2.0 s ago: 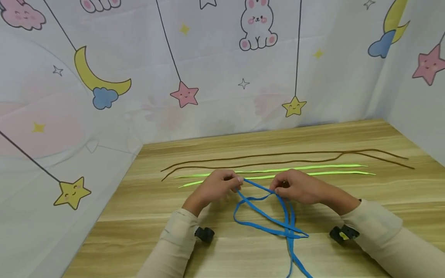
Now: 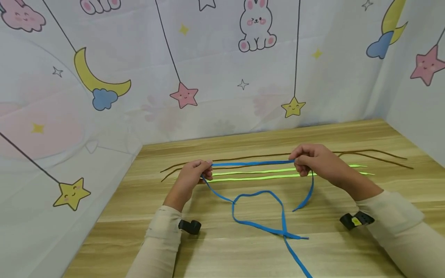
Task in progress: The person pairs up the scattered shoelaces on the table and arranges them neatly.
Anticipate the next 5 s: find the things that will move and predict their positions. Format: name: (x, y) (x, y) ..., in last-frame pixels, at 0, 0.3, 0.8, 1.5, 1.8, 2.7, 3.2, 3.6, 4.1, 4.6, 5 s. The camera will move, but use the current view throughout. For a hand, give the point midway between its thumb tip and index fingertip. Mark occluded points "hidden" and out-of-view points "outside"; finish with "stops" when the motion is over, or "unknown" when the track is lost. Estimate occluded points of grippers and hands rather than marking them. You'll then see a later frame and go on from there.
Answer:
blue shoelace: (255, 163) (255, 163) (260, 158) (262, 158) (261, 162) (265, 161) (266, 163) (268, 165) (270, 172) (272, 177) (272, 178)
left hand: (209, 165) (208, 166) (206, 166) (202, 166) (200, 167) (195, 171) (193, 172) (193, 174) (193, 177) (192, 183) (190, 186)
right hand: (287, 159) (290, 158) (297, 152) (303, 149) (305, 152) (319, 146) (323, 148) (327, 153) (329, 161) (332, 165) (335, 169)

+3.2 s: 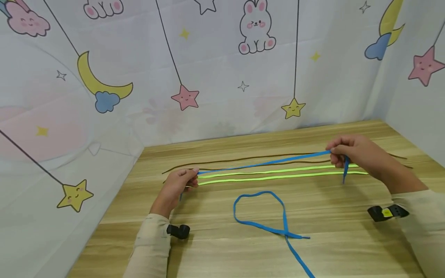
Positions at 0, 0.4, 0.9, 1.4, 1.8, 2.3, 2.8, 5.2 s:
blue shoelace: (266, 164) (268, 165) (271, 172) (272, 178) (273, 179) (272, 182) (273, 185) (272, 187)
left hand: (194, 173) (194, 175) (194, 178) (194, 184) (192, 187) (192, 188) (190, 188) (188, 180)
right hand: (323, 148) (327, 153) (329, 161) (332, 165) (335, 169) (341, 172) (348, 175) unknown

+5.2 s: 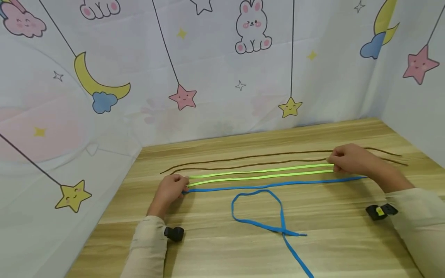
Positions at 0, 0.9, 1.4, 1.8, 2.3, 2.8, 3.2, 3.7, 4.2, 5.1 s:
blue shoelace: (266, 190) (266, 190) (266, 190) (267, 190) (268, 194) (269, 193) (267, 185) (267, 186) (269, 185) (266, 180)
left hand: (186, 180) (223, 191) (231, 198) (234, 201) (233, 204) (232, 201) (231, 193) (230, 186) (229, 184) (224, 185)

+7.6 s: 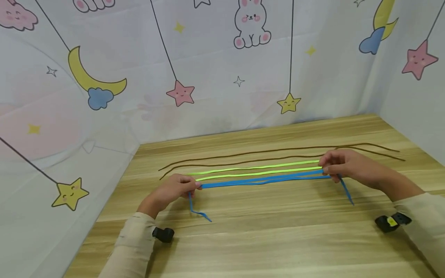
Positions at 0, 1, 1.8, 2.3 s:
blue shoelace: (263, 179) (264, 181) (267, 191) (267, 191)
left hand: (196, 188) (187, 190) (187, 195) (186, 198)
right hand: (316, 168) (330, 173) (339, 180) (341, 181)

